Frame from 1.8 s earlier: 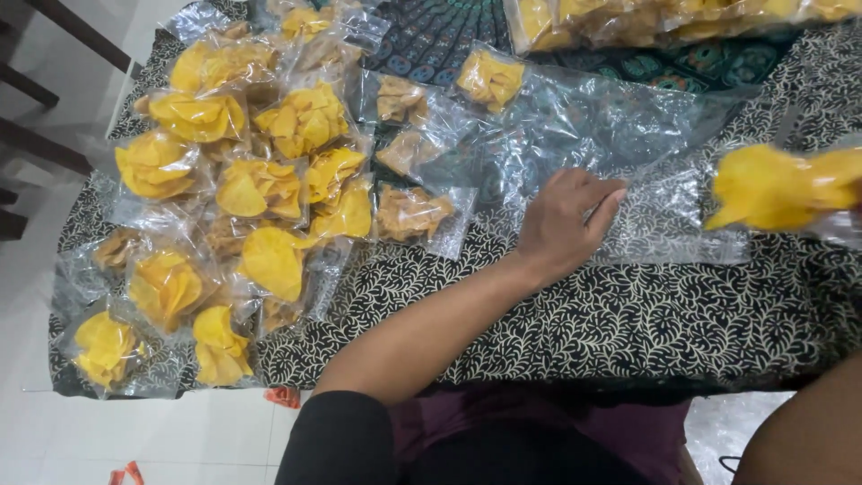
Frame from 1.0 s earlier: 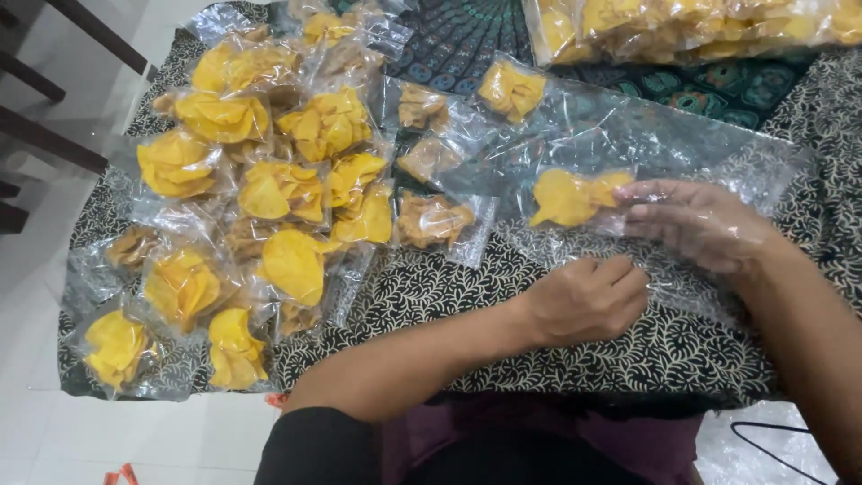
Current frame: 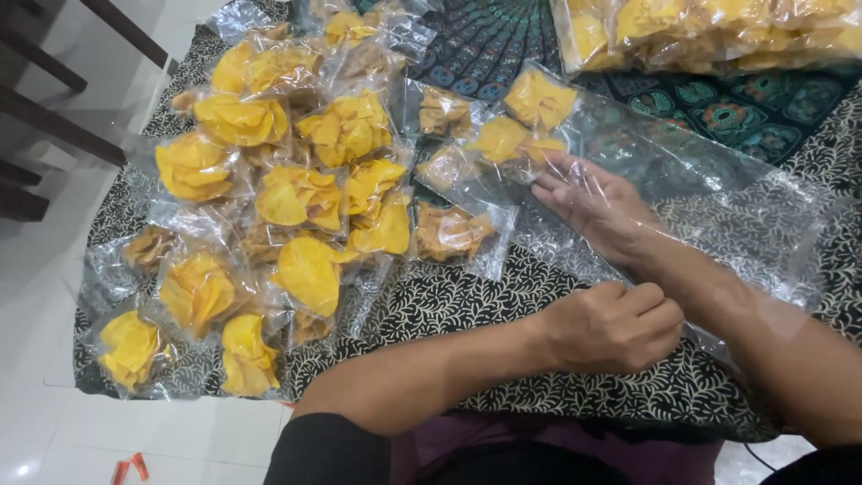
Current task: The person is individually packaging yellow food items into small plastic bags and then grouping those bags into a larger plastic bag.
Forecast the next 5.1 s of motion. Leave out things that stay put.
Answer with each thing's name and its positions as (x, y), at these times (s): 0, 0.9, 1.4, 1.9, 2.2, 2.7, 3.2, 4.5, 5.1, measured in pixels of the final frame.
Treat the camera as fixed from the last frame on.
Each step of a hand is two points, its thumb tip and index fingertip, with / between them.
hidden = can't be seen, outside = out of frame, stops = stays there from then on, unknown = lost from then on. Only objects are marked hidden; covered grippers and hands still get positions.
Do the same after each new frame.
large clear plastic bag: (649, 209) (651, 209) (657, 210) (664, 212) (667, 212) (668, 221) (663, 229) (659, 224) (658, 222)
left hand: (672, 320)/(656, 326) (668, 322)/(652, 334) (687, 329)/(676, 331) (654, 229)/(657, 229) (538, 196)/(554, 162) (532, 209)/(550, 171) (536, 212)/(552, 169) (470, 157)/(454, 123) (406, 171)/(369, 141)
right hand: (559, 196)/(550, 161) (520, 183)/(535, 166) (543, 179)/(558, 168) (603, 151)/(588, 160) (579, 194)/(563, 176) (618, 212)/(614, 157) (761, 227)/(771, 168) (703, 206)/(743, 223) (703, 206)/(747, 221)

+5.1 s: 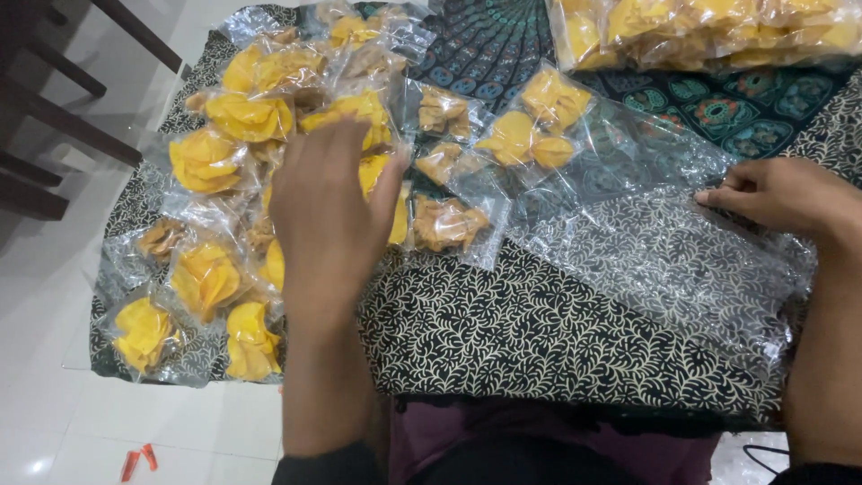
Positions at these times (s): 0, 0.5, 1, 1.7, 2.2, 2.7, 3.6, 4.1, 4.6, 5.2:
small packet of yellow chips: (276, 264) (305, 270) (425, 228) (539, 189) (549, 200) (542, 212) (542, 222) (552, 223) (555, 227) (547, 221)
left hand: (401, 158)/(367, 129) (338, 283)/(315, 233) (406, 210)/(396, 155) (511, 184)/(513, 166) (525, 194)/(526, 175) (520, 186)/(531, 187) (540, 199)/(541, 188) (543, 211)/(546, 199) (541, 216)/(543, 201) (536, 200)/(537, 198)
right hand: (698, 200)/(741, 214) (695, 198)/(740, 215) (687, 179)/(713, 177) (567, 197)/(563, 182) (572, 193)/(566, 182) (567, 193)/(571, 193) (575, 195)/(571, 187) (577, 190)/(576, 191) (572, 200)/(567, 194) (579, 194)/(573, 197)

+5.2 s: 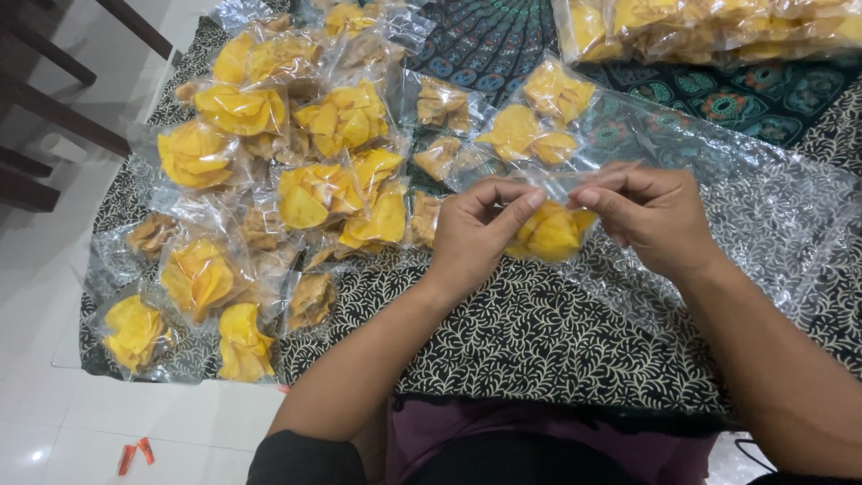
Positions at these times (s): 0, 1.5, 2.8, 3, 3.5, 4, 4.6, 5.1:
small packet of yellow chips: (551, 226) (540, 179) (538, 170) (539, 166) (535, 166) (530, 171) (530, 171) (596, 137)
small packet of brown snacks: (426, 220) (426, 220) (426, 220) (426, 220) (426, 220) (426, 220) (426, 220) (461, 223)
left hand: (539, 201)/(539, 199) (533, 198)/(533, 189) (520, 181)/(519, 183) (524, 184)/(521, 183) (519, 187)/(512, 181) (506, 189)/(501, 171) (517, 190)/(511, 163) (508, 261)/(462, 191)
right hand: (582, 194)/(576, 198) (575, 193)/(564, 194) (576, 185)/(583, 210) (577, 181)/(586, 196) (576, 181)/(590, 184) (570, 177)/(601, 152) (547, 196)/(546, 180) (600, 158)/(615, 156)

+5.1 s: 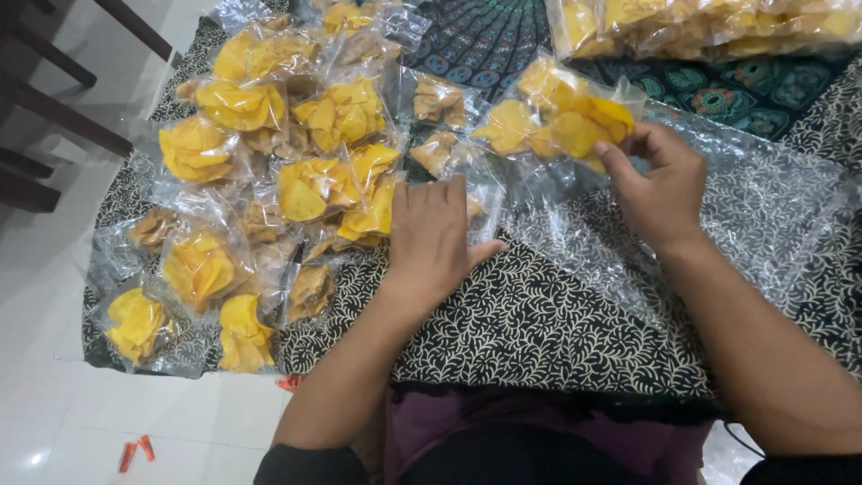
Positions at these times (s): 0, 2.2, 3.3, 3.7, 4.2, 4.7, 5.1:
small packet of yellow chips: (590, 128) (831, 249) (586, 198) (537, 173) (493, 170) (504, 172) (503, 176)
large clear plastic bag: (671, 202) (657, 193) (659, 199) (656, 194) (650, 190) stops
small packet of brown snacks: (458, 213) (423, 225) stops
left hand: (504, 251)/(459, 182) (713, 258)/(695, 252) (678, 295)/(661, 321) (692, 307)/(670, 319) (679, 299)/(668, 322) (684, 299)/(672, 319) (687, 300)/(666, 318)
right hand: (594, 149)/(608, 147) outside (648, 241)/(617, 207) (603, 200)/(559, 180) (543, 195)/(515, 184) (537, 184)/(547, 175) (542, 180)/(543, 155)

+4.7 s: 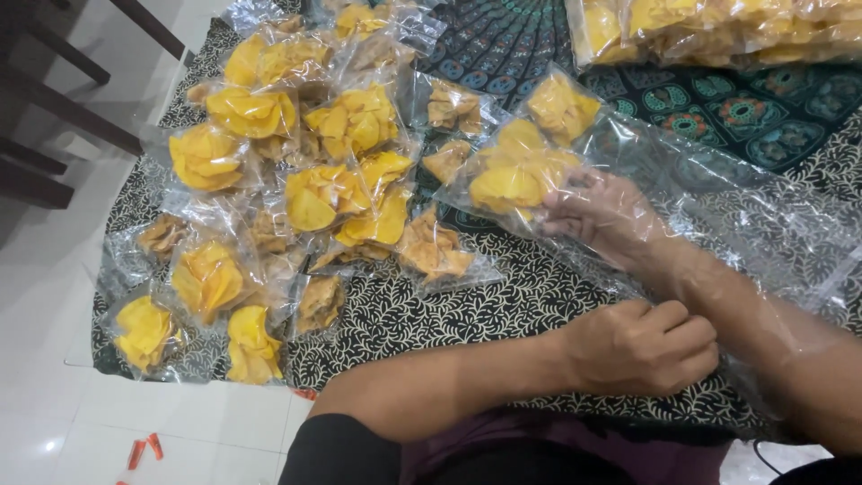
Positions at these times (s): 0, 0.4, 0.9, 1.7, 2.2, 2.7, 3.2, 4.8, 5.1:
small packet of yellow chips: (512, 187) (509, 190) (493, 196) (498, 185) (502, 182) (507, 182) (515, 186) (505, 197) (505, 197)
left hand: (700, 332)/(686, 351) (703, 334)/(680, 350) (700, 330)/(680, 348) (504, 218)/(513, 186) (520, 226)/(521, 189) (527, 227)/(526, 188) (540, 226)/(531, 186) (442, 171)/(404, 134) (413, 188)/(347, 146)
right hand: (547, 201)/(557, 191) (552, 197)/(553, 169) (546, 195)/(537, 190) (518, 206)/(521, 201) (558, 204)/(550, 195) (557, 191)/(574, 178) (602, 194)/(605, 142) (729, 145)/(722, 139) (624, 186)/(620, 178)

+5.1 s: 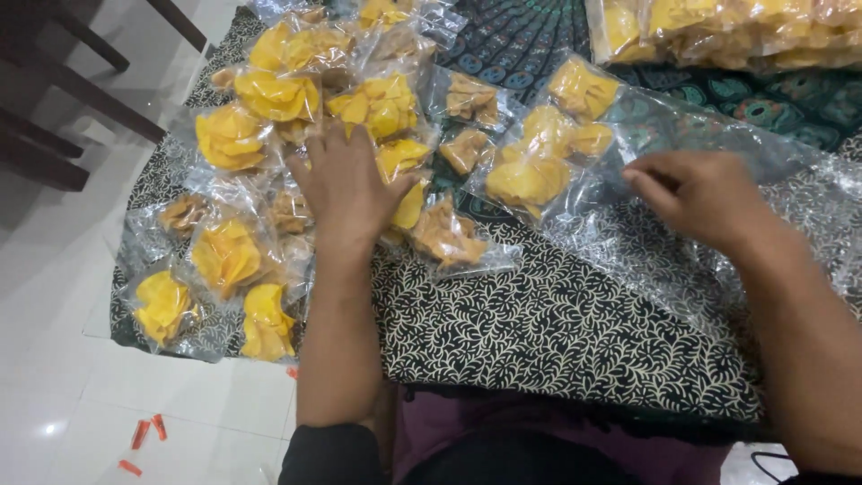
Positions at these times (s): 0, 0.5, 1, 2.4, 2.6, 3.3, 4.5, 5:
small packet of yellow chips: (343, 182) (358, 172) (515, 185) (572, 208) (575, 205) (570, 203) (577, 202) (568, 222)
left hand: (425, 173)/(363, 130) (393, 165)/(385, 121) (481, 161)/(492, 127) (571, 214)/(557, 186) (572, 212)/(557, 189) (574, 218)/(556, 182) (571, 221)/(563, 196) (567, 199)/(559, 195)
right hand: (634, 179)/(629, 171) (627, 184)/(624, 174) (594, 212)/(580, 161) (589, 202)/(582, 192) (588, 195)/(575, 188) (582, 200)/(580, 199) (592, 187)/(585, 180) (597, 187)/(584, 183)

